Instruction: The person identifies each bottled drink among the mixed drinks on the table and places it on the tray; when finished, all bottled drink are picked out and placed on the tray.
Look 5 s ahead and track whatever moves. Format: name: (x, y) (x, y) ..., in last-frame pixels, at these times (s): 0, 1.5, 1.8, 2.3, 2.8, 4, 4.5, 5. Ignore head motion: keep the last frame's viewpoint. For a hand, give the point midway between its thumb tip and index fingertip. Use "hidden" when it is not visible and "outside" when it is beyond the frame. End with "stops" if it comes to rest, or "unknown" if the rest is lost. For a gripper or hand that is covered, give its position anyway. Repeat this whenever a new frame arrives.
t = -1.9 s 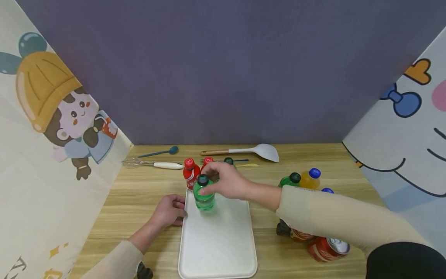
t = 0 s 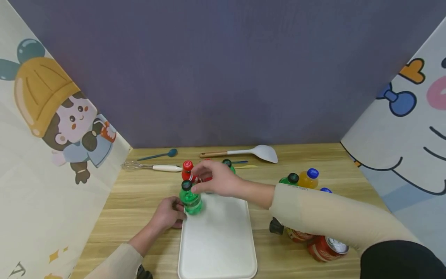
orange soda bottle with blue cap: (309, 180) (309, 180) (309, 180) (309, 180) (310, 184) (314, 168) (310, 149) (273, 156)
right hand: (193, 182) (315, 166) (319, 171) (312, 176) (311, 178) (320, 156) (317, 136) (276, 143)

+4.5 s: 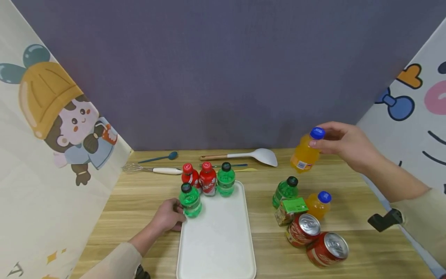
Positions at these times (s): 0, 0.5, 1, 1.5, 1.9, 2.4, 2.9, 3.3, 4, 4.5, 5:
orange soda bottle with blue cap: (307, 151) (271, 158) (231, 180) (214, 195) (211, 198) stops
right hand: (316, 139) (275, 145) (230, 170) (211, 186) (207, 192) (206, 192) (206, 192) (214, 189) (262, 169) (302, 171) (322, 187)

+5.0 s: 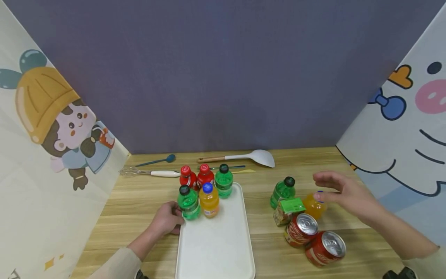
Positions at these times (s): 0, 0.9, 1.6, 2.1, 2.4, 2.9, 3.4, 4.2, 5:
orange soda bottle with blue cap: (315, 206) (312, 204) (313, 204) (314, 199) (317, 195) (323, 177) (303, 165) (242, 186) (229, 198)
right hand: (318, 186) (320, 199) (320, 200) (322, 194) (328, 187) (339, 168) (315, 153) (244, 177) (228, 191)

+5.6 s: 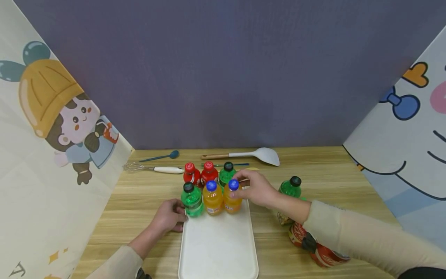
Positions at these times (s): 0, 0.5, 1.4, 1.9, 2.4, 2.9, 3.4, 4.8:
green soda bottle with black cap: (289, 188) (289, 188) (289, 188) (289, 188) (289, 188) (288, 192) (287, 192) (278, 184)
right hand: (232, 190) (233, 190) (276, 168) (301, 170) (299, 181) (295, 186) (294, 186) (283, 172)

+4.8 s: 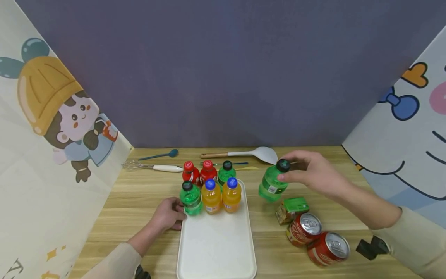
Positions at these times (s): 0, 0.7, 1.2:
green soda bottle with black cap: (274, 181) (232, 212) (215, 223)
right hand: (281, 171) (233, 205) (213, 217)

